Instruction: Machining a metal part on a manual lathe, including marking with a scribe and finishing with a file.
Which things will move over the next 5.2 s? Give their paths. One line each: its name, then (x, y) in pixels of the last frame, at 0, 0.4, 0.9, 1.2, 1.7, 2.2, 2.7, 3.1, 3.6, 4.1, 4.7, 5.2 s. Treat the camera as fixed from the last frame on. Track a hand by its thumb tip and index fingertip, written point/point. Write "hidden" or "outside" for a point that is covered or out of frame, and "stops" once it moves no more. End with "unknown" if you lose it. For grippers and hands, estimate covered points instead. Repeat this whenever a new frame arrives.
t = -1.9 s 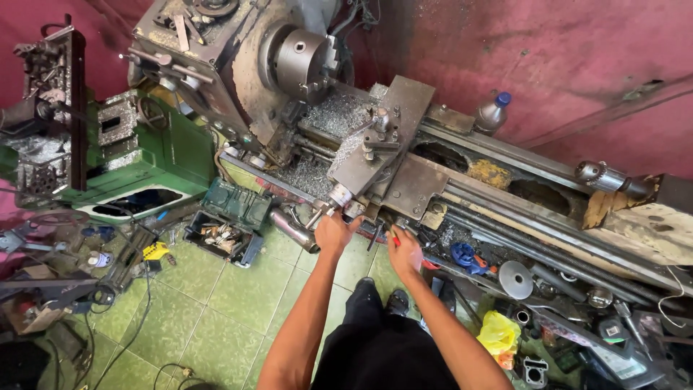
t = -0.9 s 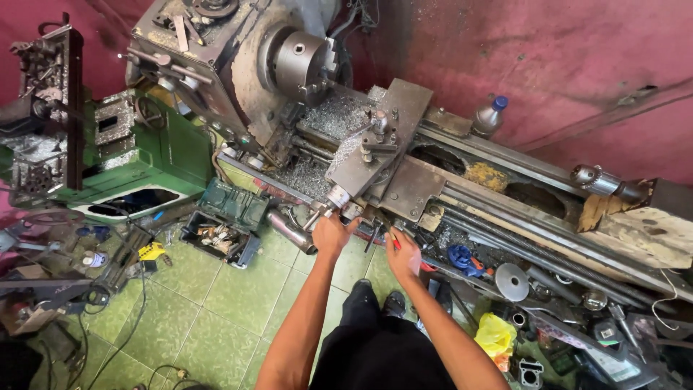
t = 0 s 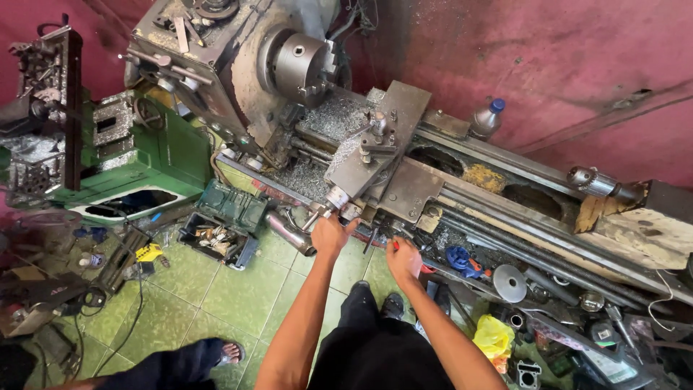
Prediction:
right hand: (389, 240)/(393, 237) (381, 231)/(386, 223) (385, 237)/(389, 233) (390, 238)/(392, 236) (380, 229)/(384, 222) (388, 234)/(391, 231) (386, 237)/(390, 233) (381, 232)/(384, 225) (387, 239)/(391, 232) (380, 234)/(384, 226) (383, 238)/(387, 231) (385, 239)/(389, 234)

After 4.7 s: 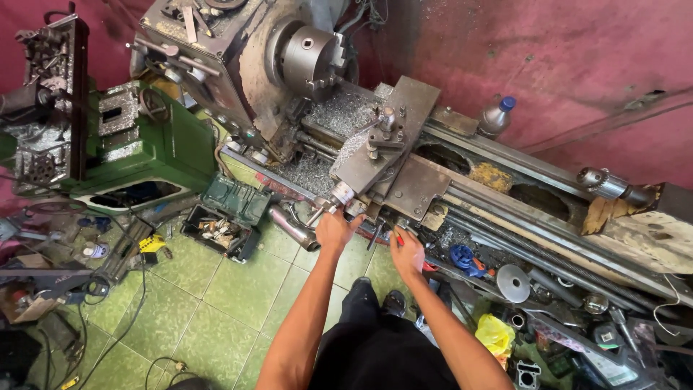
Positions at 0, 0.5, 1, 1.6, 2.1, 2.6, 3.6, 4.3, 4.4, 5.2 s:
red-handled scribe: (400, 241) (400, 241) (398, 238) (402, 244) (397, 239) (402, 240) (400, 237) (398, 241) (394, 242) (388, 248)

